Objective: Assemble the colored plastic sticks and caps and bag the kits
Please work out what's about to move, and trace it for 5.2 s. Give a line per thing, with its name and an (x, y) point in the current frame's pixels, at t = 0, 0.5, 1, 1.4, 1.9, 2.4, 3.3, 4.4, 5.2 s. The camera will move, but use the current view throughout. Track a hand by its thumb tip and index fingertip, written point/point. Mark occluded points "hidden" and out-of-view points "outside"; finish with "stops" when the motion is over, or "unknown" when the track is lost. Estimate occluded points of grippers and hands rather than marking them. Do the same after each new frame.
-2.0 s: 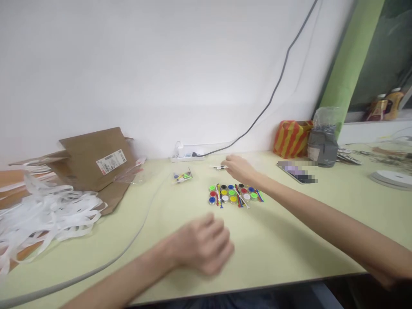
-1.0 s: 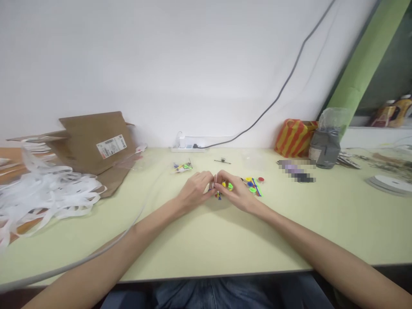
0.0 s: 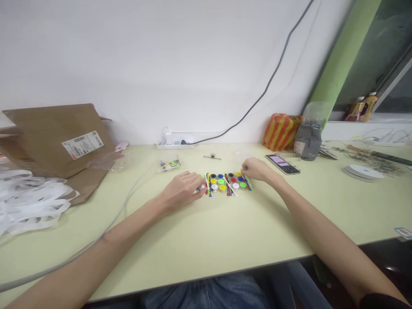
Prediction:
white plastic cap: (202, 187) (201, 185) (205, 188) (205, 192) (261, 176) (254, 178) (253, 179) hidden (252, 178)
black plastic stick: (212, 157) (212, 157) (212, 157) (212, 157) (212, 157) (212, 157) (212, 157) (208, 156) (203, 183)
black plastic cap: (212, 156) (212, 156) (212, 156) (212, 156) (212, 156) (212, 156) (212, 156) (210, 156) (203, 183)
left hand: (205, 187)/(203, 188) (208, 188)/(199, 184) (213, 194)/(201, 194) (213, 197)/(204, 195) (181, 180)/(179, 185) (182, 182)/(179, 186) (182, 182)/(179, 186) (181, 183)/(181, 187) (202, 189)/(210, 175)
right hand: (246, 171)/(249, 176) (243, 168)/(248, 175) (208, 186)/(208, 192) (205, 192)/(207, 194) (261, 174)/(265, 176) (254, 176)/(260, 177) (265, 186)/(256, 181) (213, 159)/(209, 157) (208, 188)/(203, 188)

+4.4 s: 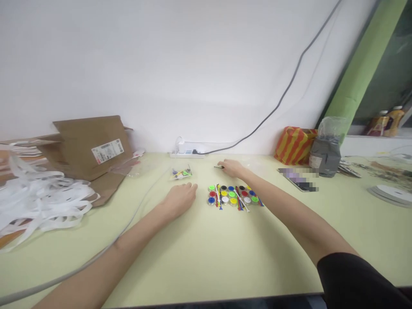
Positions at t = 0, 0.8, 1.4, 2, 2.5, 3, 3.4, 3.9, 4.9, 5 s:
black plastic stick: (220, 167) (218, 195) (222, 198) (253, 172) (259, 186) (259, 190) stops
black plastic cap: (222, 167) (218, 195) (220, 199) hidden hidden hidden hidden (221, 196) (278, 197) (276, 198)
left hand: (193, 192)/(192, 195) (214, 200)/(223, 186) (221, 203)/(216, 206) (197, 189)/(191, 192) (194, 191)/(187, 195) (194, 191)/(187, 195) (197, 190)/(192, 193) (222, 200)/(217, 197) (202, 192)/(198, 196) (202, 192)/(198, 196)
right hand: (224, 169)/(220, 166) (220, 199)/(215, 199) (221, 198)/(224, 203) (251, 174)/(254, 181) (254, 180)/(259, 189) (254, 180)/(259, 189) (253, 179)/(254, 183) (223, 194)/(222, 202) (277, 196)/(281, 197) (279, 200)/(283, 201)

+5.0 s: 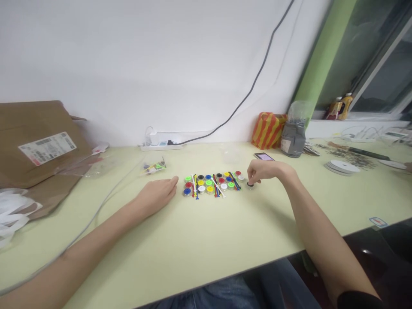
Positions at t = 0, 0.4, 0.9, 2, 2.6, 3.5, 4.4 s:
small clear plastic bag: hidden hidden hidden (169, 170) (168, 169) (208, 140) (237, 151)
bunch of colored sticks and caps: hidden hidden hidden (167, 171) (166, 170) (198, 161) (198, 161)
left hand: (176, 187)/(174, 191) (177, 187)/(174, 191) (176, 187)/(173, 191) (164, 183)/(173, 172) (165, 185)/(171, 168) (170, 187)/(179, 179) (170, 186)/(178, 178)
right hand: (253, 185)/(256, 185) (247, 186)/(251, 184) (245, 185)/(247, 181) (196, 194)/(192, 197) (181, 173)/(175, 163) (211, 132)/(207, 128) (250, 137)/(247, 138)

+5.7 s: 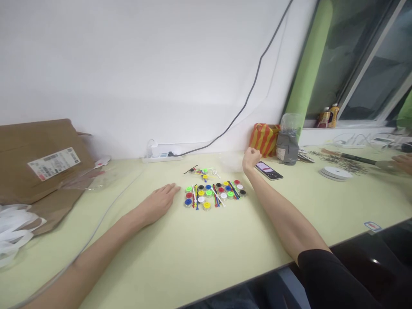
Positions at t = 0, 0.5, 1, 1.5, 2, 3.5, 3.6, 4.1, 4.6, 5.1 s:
white plastic stick: (213, 172) (213, 172) (213, 171) (197, 173) (217, 176) (197, 192) (196, 193) (199, 195) (195, 195) (208, 183)
white plastic cap: hidden hidden hidden hidden (215, 176) (196, 192) (195, 193) (194, 195) (194, 198) (178, 188)
left hand: (171, 197)/(179, 188) (171, 197)/(179, 188) (172, 197)/(180, 189) (183, 190)/(184, 184) (198, 213)/(211, 210) (197, 200)/(197, 191) (196, 199)/(196, 192) (197, 201)/(199, 197) (195, 208)/(196, 207) (180, 192)/(181, 188)

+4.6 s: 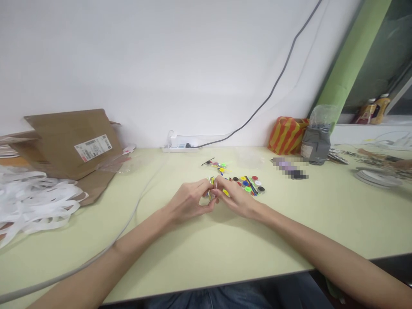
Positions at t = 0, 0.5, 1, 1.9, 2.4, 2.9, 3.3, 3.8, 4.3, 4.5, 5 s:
white plastic stick: (214, 185) (227, 174) (220, 175) (192, 183) (185, 185) (188, 189) (191, 193) stops
white plastic cap: (212, 188) (195, 177) (197, 181) stops
yellow plastic stick: (222, 171) hidden hidden hidden hidden hidden hidden (219, 168) (211, 166) (216, 170) (214, 183)
yellow plastic cap: (222, 170) (222, 170) (222, 170) (222, 170) hidden hidden hidden (221, 166) (210, 169) (212, 175) (213, 188)
left hand: (212, 198)/(214, 197) (198, 181)/(198, 177) (200, 182)/(199, 181) (195, 179)/(192, 186) (182, 177)/(181, 180) (190, 185)/(186, 191) (192, 186)/(188, 192) (189, 179)/(187, 184) (204, 178)/(207, 170) (208, 179)/(212, 176) (216, 193)/(210, 196)
right hand: (212, 191)/(219, 195) (228, 175)/(234, 183) (224, 177)/(220, 181) (221, 176)/(219, 168) (223, 180)/(217, 178) (225, 182)/(219, 187) (232, 172)/(225, 175) (221, 170)/(222, 169) (209, 170)/(213, 168) (212, 178)/(215, 174) (212, 186)/(217, 191)

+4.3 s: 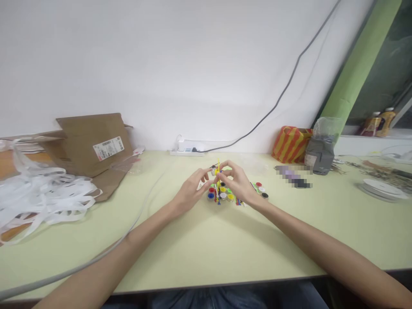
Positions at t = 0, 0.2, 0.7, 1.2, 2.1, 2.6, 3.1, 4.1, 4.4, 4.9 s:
yellow plastic stick: (218, 170) (223, 174) (222, 186) (226, 177) (230, 177) (231, 176) (230, 176) (200, 188) (193, 191) (194, 195)
yellow plastic cap: (217, 173) (220, 178) (220, 191) (205, 178) (203, 182) (203, 187) stops
left hand: (211, 181)/(214, 173) (216, 182)/(219, 179) (222, 196)/(217, 199) (209, 182)/(207, 179) (207, 184)/(205, 182) (206, 189)/(207, 187) (208, 190)/(207, 188) (193, 186)/(186, 193) (196, 184)/(192, 189) (200, 187)/(194, 193)
right hand: (217, 174)/(220, 172) (220, 181)/(222, 178) (219, 189)/(224, 194) (227, 176)/(233, 183) (228, 174)/(235, 181) (228, 174)/(235, 181) (228, 174)/(234, 181) (225, 183)/(223, 179) (225, 184)/(223, 183) (226, 182)/(224, 184)

